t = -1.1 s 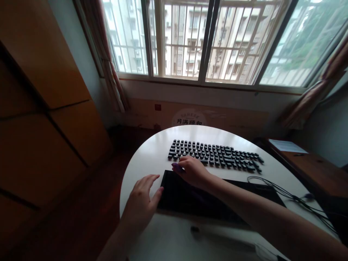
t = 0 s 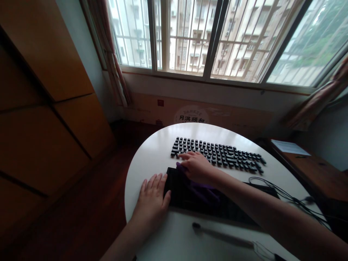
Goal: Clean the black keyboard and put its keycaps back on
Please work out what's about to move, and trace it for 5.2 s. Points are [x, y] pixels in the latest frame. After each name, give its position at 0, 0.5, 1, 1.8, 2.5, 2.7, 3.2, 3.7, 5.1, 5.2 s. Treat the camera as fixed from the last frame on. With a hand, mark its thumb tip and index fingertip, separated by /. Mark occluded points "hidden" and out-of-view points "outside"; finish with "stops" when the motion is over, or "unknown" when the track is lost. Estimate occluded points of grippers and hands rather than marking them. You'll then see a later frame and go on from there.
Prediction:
purple cleaning cloth: [198, 188] [191, 181] [196, 190] [192, 196] [186, 192] [187, 191] [197, 198] [194, 196] [180, 199] [181, 202]
left hand: [167, 191]/[167, 176] [159, 205]/[162, 195] [159, 205]/[161, 197] [159, 203]/[157, 190] [156, 204]/[157, 190] [156, 205]/[157, 190] [158, 205]/[163, 201] [158, 207]/[163, 204] stops
right hand: [184, 168]/[180, 169] [176, 165]/[174, 168] [170, 175]/[172, 175] [168, 184]/[171, 186] [167, 208]/[163, 203] [175, 217]/[165, 209] [194, 228]/[184, 218] [178, 218]/[172, 214] [182, 200]/[174, 194] [181, 202]/[174, 196]

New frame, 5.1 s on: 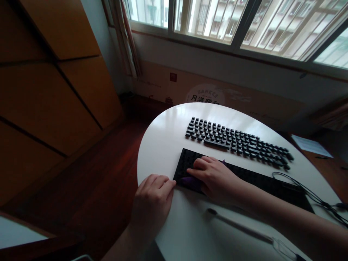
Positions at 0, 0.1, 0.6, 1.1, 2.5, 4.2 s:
purple cleaning cloth: [195, 181] [196, 184] [188, 169] [189, 169] [181, 177] hidden
left hand: [171, 185]/[176, 185] [170, 185]/[175, 184] [170, 185]/[175, 185] [171, 185]/[174, 187] [169, 188]/[173, 190] [173, 170]/[172, 159]
right hand: [196, 182]/[188, 175] [195, 183]/[188, 177] [192, 184]/[188, 178] [197, 178]/[189, 177] [183, 175]/[178, 175] unknown

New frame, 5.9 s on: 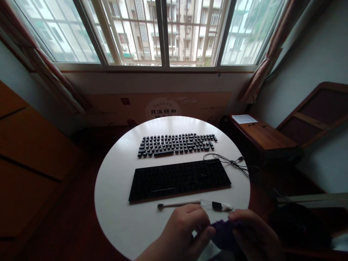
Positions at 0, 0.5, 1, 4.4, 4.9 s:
purple cleaning cloth: [226, 233] [190, 201] [192, 197] hidden [213, 217]
left hand: [213, 230]/[209, 239] [196, 207]/[198, 215] [196, 205]/[197, 213] unknown
right hand: [231, 228]/[230, 219] [197, 222]/[193, 198] [204, 210]/[199, 201] [224, 169]/[218, 167] [221, 231]/[212, 213]

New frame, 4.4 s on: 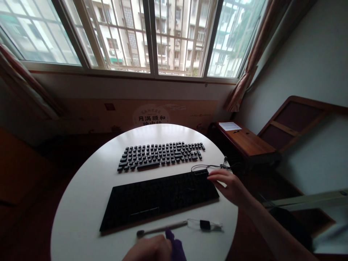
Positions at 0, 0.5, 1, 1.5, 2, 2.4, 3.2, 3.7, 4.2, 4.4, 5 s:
purple cleaning cloth: hidden [201, 252] [231, 249] [203, 173] [200, 169] [202, 167] [215, 249] [248, 244] [269, 207] [231, 180] [218, 180]
right hand: [213, 183]/[207, 181] outside/[200, 245] [242, 243]/[239, 239] [202, 174]/[199, 174] [195, 172]/[199, 168] [201, 168]/[207, 167] [212, 251]/[216, 252] [251, 247]/[251, 253] [262, 204]/[259, 200] [231, 182]/[227, 178] [210, 171]/[204, 167]

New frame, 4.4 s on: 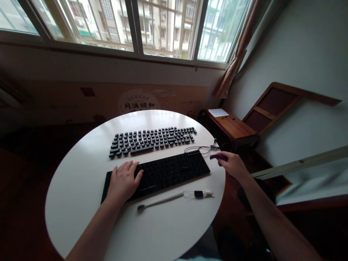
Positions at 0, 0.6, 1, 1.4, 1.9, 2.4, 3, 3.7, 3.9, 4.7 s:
purple cleaning cloth: [220, 157] [208, 159] [206, 158] [210, 166] [220, 164] [190, 161] [214, 169] [202, 162] [201, 166] [216, 165]
right hand: [219, 159]/[216, 156] [201, 152]/[196, 149] [209, 160]/[200, 157] [216, 169]/[206, 167] [215, 156]/[209, 151] [193, 164]/[188, 161] [204, 158]/[204, 160] [201, 163]/[200, 163] [193, 165]/[191, 166] [215, 153]/[216, 156]

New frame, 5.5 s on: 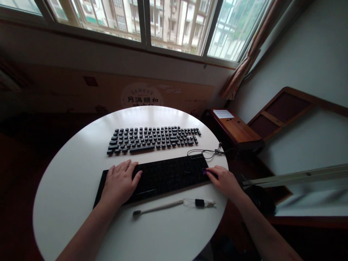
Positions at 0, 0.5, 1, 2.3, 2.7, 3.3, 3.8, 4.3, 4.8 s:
purple cleaning cloth: [209, 173] [205, 170] [205, 172] [212, 180] [203, 179] [211, 184] [215, 184] [208, 188] [216, 187]
right hand: [208, 173]/[206, 171] [199, 172]/[198, 175] [205, 172]/[203, 173] [201, 185]/[197, 183] [204, 181]/[200, 179] [213, 181]/[211, 179] [216, 182]/[213, 180] [207, 184]/[203, 183] [213, 182]/[211, 183]

